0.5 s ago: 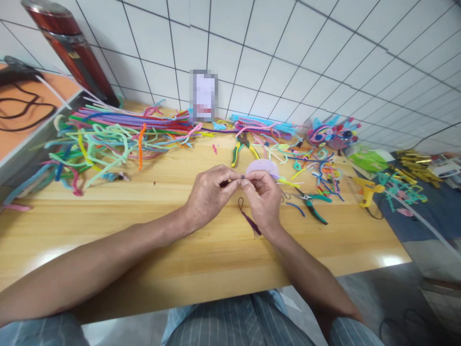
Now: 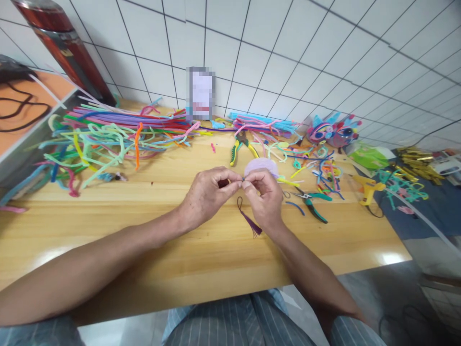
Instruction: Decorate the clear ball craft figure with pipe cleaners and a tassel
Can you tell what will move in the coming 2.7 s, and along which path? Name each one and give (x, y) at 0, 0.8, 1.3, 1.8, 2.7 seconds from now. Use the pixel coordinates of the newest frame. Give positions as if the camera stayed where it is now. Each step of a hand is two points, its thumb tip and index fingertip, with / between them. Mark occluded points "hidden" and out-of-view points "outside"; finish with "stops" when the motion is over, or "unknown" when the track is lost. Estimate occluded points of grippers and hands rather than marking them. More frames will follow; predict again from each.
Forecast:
clear ball figure with yellow ears: (261, 168) (261, 168) (261, 168) (262, 169) (246, 162)
dark purple tassel: (225, 183) (279, 213) (322, 214) hidden hidden
left hand: (240, 184)/(242, 186) (228, 171)/(219, 181) (251, 185)/(245, 163) (269, 172)/(255, 155) (239, 144)/(248, 151)
right hand: (244, 182)/(246, 186) (315, 196)/(315, 200) (338, 195)/(338, 199) (323, 194)/(325, 196) (294, 161)/(294, 163)

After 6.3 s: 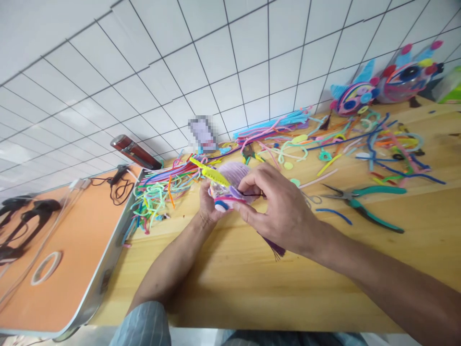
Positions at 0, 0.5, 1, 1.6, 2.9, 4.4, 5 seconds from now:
clear ball figure with yellow ears: (230, 185) (230, 186) (230, 185) (231, 185) (234, 179) (232, 176) (232, 175)
dark purple tassel: hidden hidden hidden hidden (251, 204) (249, 192) (250, 191)
left hand: (213, 175)/(224, 166) (214, 172)/(227, 172) (212, 171)/(223, 173) (213, 169)/(226, 167) (217, 169)/(226, 166) (215, 166)/(224, 160) (214, 166)/(223, 159)
right hand: (237, 201)/(242, 196) (245, 192)/(248, 197) (245, 190)/(247, 187) (245, 186)/(248, 187) (246, 185)/(249, 183) (271, 144)/(278, 158) (271, 160)/(279, 155)

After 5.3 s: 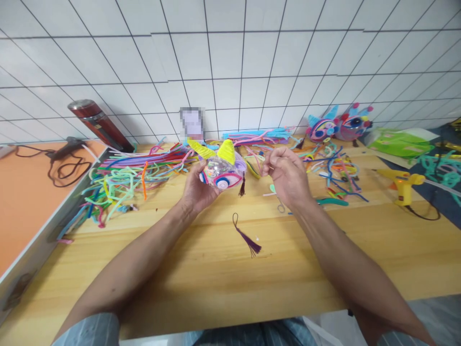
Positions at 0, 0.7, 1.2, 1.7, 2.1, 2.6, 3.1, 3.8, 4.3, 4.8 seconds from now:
clear ball figure with yellow ears: (223, 171) (223, 170) (223, 171) (224, 170) (225, 170) (224, 172) (229, 174) (243, 178) (252, 150) (238, 162)
dark purple tassel: (242, 187) (242, 187) (242, 187) (242, 186) (243, 186) (244, 180) (256, 197) hidden hidden hidden
left hand: (208, 159)/(217, 155) (207, 157)/(216, 152) (208, 157)/(216, 152) (208, 157)/(217, 154) (209, 158)/(217, 154) (211, 158)/(218, 156) (220, 160)/(225, 157) (231, 170)/(236, 169) (229, 149)/(231, 155) (228, 178)/(228, 166)
right hand: (268, 161)/(273, 161) (267, 164)/(271, 163) (266, 163)/(270, 163) (264, 165)/(266, 163) (267, 157)/(274, 163) (236, 190)/(241, 160) (242, 190)/(247, 168) (245, 192)/(249, 171) (255, 155)/(257, 149) (239, 168)/(243, 156)

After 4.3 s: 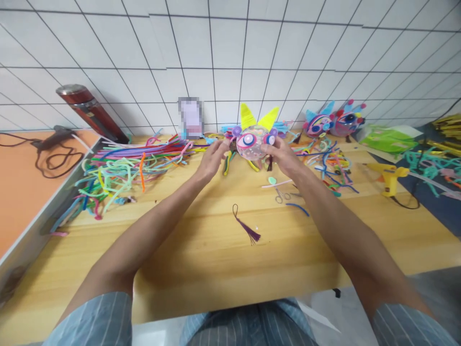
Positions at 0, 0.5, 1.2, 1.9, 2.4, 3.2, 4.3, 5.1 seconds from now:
clear ball figure with yellow ears: (254, 142) (238, 155) stops
left hand: (230, 141)/(231, 147) (227, 171)/(227, 159) (231, 166)/(222, 156) (219, 158)/(218, 164) (221, 159)/(223, 162) (221, 162)/(222, 166) (220, 163)/(222, 165) (219, 160)/(222, 162)
right hand: (256, 147)/(258, 141) (240, 160)/(243, 149) (239, 161)/(239, 147) (239, 161)/(242, 150) (240, 161)/(243, 152) (240, 161)/(242, 151) (239, 160)/(243, 152) (241, 164)/(246, 151)

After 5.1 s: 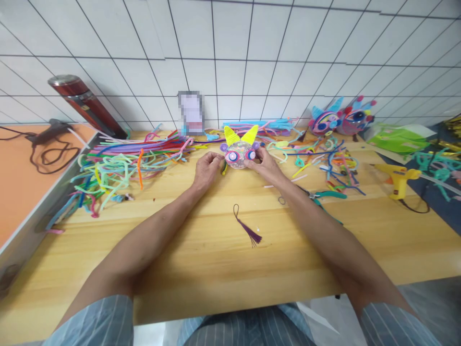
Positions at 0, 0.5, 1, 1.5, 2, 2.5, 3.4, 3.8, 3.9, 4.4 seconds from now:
yellow hot glue gun: (401, 178) (401, 178) (401, 178) (401, 178) (401, 178) (401, 178) (401, 178) (403, 177) (394, 175) (376, 163)
left hand: (220, 158)/(223, 160) (221, 158)/(222, 158) (213, 163)/(209, 167) (222, 165)/(217, 166) (255, 199)/(245, 202) (270, 212)/(257, 214) (254, 208)/(245, 215) (254, 211)/(247, 214) stops
right hand: (242, 162)/(248, 149) (246, 164)/(255, 144) (269, 188)/(270, 168) (269, 197)/(267, 179) (260, 207)/(257, 202) (260, 205)/(261, 208) unknown

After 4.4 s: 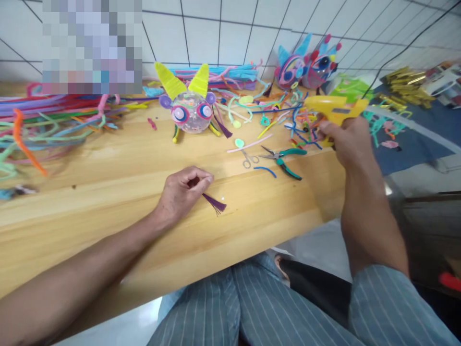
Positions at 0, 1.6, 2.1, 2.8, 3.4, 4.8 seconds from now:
yellow hot glue gun: (336, 111) hidden (247, 177) (259, 154) (260, 149) hidden
left hand: (214, 179)/(211, 183) (199, 183)/(209, 184) (200, 183)/(208, 184) (201, 182)/(208, 183) (203, 173)/(201, 181) (209, 177)/(203, 183)

